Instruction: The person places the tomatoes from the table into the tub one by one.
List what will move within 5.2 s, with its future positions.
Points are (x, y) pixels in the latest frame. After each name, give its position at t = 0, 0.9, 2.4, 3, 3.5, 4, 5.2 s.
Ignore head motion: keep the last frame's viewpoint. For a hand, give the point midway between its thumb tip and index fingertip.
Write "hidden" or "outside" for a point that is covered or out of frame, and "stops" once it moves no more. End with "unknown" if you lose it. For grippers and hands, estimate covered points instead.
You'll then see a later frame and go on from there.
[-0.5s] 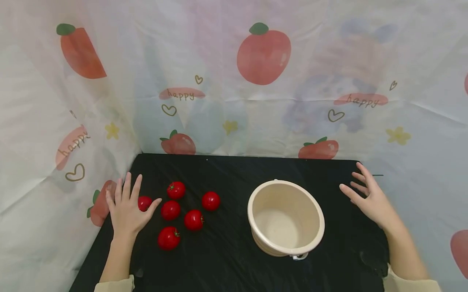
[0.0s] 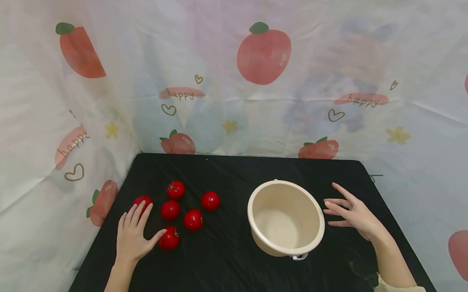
red tomato: (170, 238) (170, 238) (177, 214) (225, 186) (269, 194) (289, 215) (289, 229)
left hand: (167, 217) (184, 238) (188, 211) (234, 184) (277, 192) (299, 215) (296, 230)
right hand: (338, 191) (326, 208) stops

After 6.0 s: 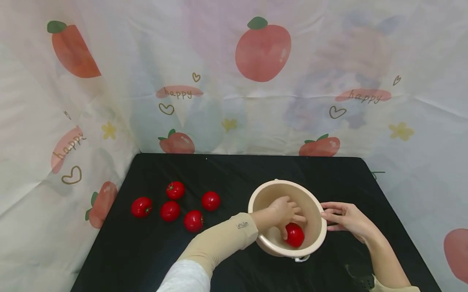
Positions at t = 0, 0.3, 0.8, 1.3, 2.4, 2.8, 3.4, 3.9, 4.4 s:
red tomato: (142, 208) (142, 208) (142, 208) (142, 208) (142, 208) (143, 207) (163, 183) (206, 171) (256, 179)
left hand: (304, 229) (301, 221) (231, 183) (152, 193) (152, 207) (153, 206) (171, 182) (213, 171) (261, 178)

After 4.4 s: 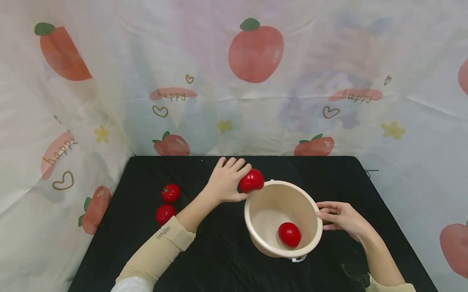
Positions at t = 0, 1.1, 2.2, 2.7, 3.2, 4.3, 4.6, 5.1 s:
red tomato: (252, 181) (286, 213) (278, 215) (261, 223) stops
left hand: (257, 179) (292, 213) (287, 209) (293, 212) (275, 196) (178, 208) (175, 213) (175, 213)

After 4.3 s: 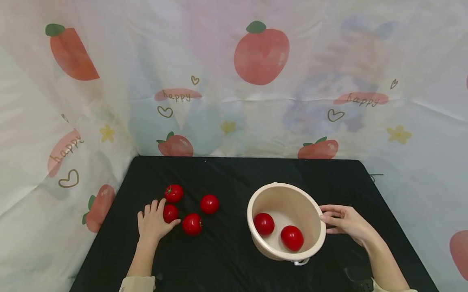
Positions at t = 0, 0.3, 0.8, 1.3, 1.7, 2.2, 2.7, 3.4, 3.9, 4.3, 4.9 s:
red tomato: (170, 214) (170, 214) (170, 214) (170, 215) (174, 207) (196, 192) (236, 186) (284, 205) (293, 214) (291, 217) (287, 218)
left hand: (181, 209) (178, 213) (178, 213) (179, 214) (183, 206) (205, 191) (243, 186) (289, 204) (298, 213) (297, 216) (293, 215)

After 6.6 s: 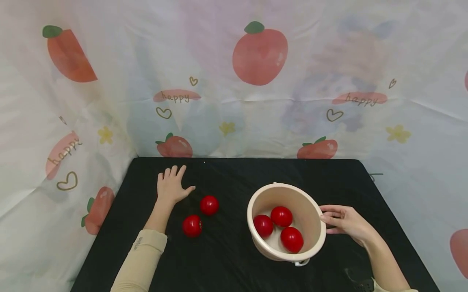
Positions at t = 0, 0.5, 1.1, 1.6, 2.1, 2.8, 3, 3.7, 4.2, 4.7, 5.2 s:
red tomato: (174, 195) (174, 195) (174, 194) (182, 190) (212, 172) (266, 198) (276, 212) (280, 234) (276, 239) (277, 241) (272, 241)
left hand: (199, 176) (185, 191) (184, 193) (192, 188) (221, 171) (274, 198) (284, 210) (287, 233) (281, 235) (283, 239) (286, 223)

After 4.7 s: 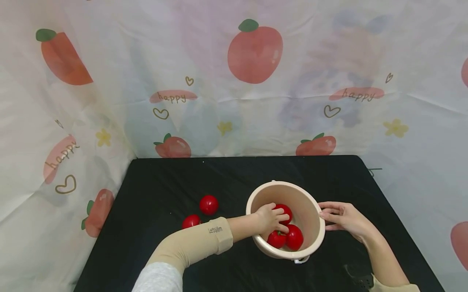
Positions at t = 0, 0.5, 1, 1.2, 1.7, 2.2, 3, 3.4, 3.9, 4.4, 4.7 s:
red tomato: (191, 222) (191, 222) (191, 222) (191, 222) (191, 222) (191, 226) (197, 208) (221, 190) (264, 194) (290, 211) (296, 214)
left hand: (283, 236) (285, 221) (231, 186) (209, 197) (200, 224) (201, 225) (208, 206) (231, 189) (272, 193) (297, 210) (303, 212)

